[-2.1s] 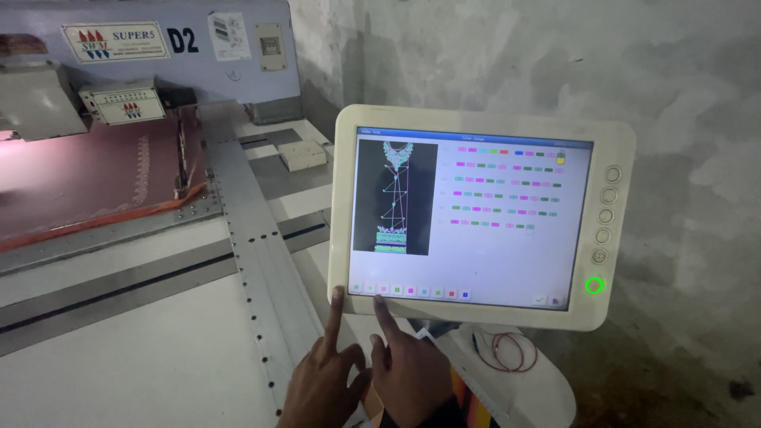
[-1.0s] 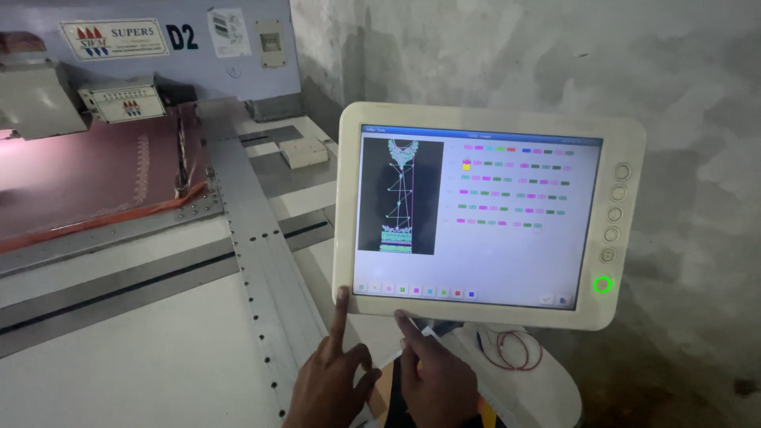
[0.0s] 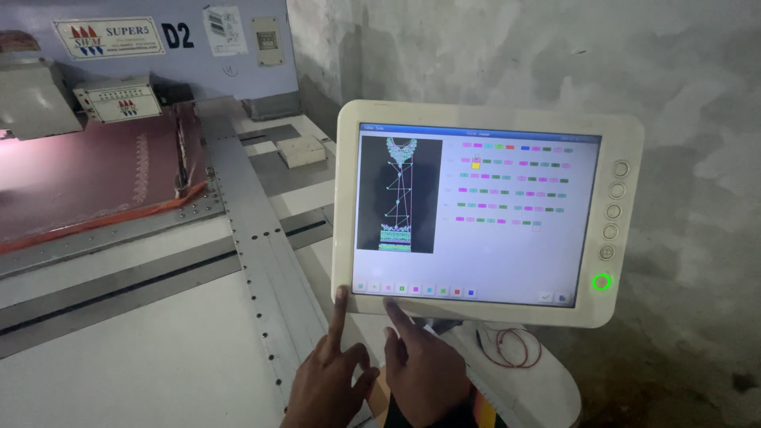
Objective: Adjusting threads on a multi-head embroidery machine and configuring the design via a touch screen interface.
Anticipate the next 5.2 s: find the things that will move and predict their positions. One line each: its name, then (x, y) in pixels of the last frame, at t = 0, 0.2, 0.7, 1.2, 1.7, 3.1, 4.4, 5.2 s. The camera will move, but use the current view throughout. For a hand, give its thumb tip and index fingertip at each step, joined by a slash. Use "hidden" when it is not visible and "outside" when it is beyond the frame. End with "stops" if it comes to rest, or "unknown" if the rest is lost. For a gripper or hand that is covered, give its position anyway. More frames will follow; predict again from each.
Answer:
left hand: (380, 373)/(367, 377) (379, 374)/(365, 376) (376, 372)/(363, 377) (379, 374)/(366, 374) (379, 374)/(368, 375) (376, 377)/(370, 373) (379, 375)/(369, 375) (372, 347)/(354, 321)
right hand: (388, 332)/(389, 298) (399, 329)/(405, 292) (406, 328)/(406, 299) (413, 324)/(421, 296) (432, 323)/(440, 292) (544, 335)/(560, 305) (455, 349)/(474, 307) (462, 353)/(471, 306)

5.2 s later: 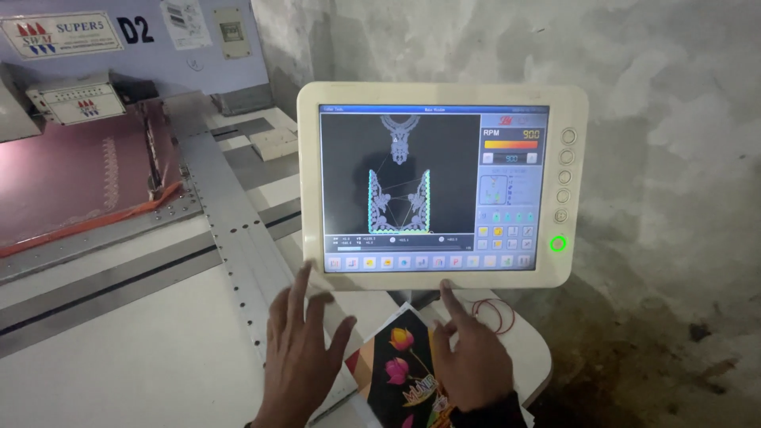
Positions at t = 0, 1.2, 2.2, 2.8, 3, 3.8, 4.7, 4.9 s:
left hand: (351, 325)/(333, 302) (340, 307)/(321, 273) (342, 304)/(328, 286) (346, 305)/(330, 286) (348, 305)/(329, 286) (350, 306)/(331, 285) stops
right hand: (439, 324)/(445, 279) (477, 317)/(479, 295) (476, 178)/(476, 173) (421, 300)/(418, 275) (409, 313)/(405, 302) (403, 306)/(408, 281) (482, 319)/(484, 295) (488, 319)/(492, 297)

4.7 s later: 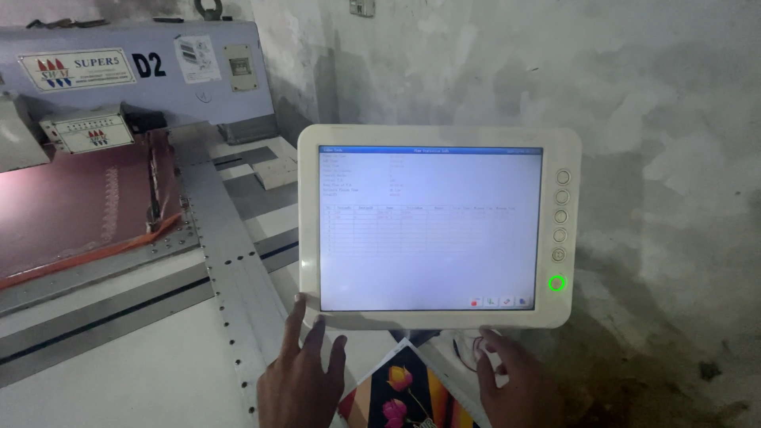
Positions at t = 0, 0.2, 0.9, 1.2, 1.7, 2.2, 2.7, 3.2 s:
right hand: (480, 355)/(483, 329) (487, 355)/(491, 331) (507, 346)/(516, 315) (514, 336)/(523, 305) (511, 336)/(516, 317) (428, 318)/(424, 263) (508, 337)/(505, 313) (522, 330)/(521, 302)

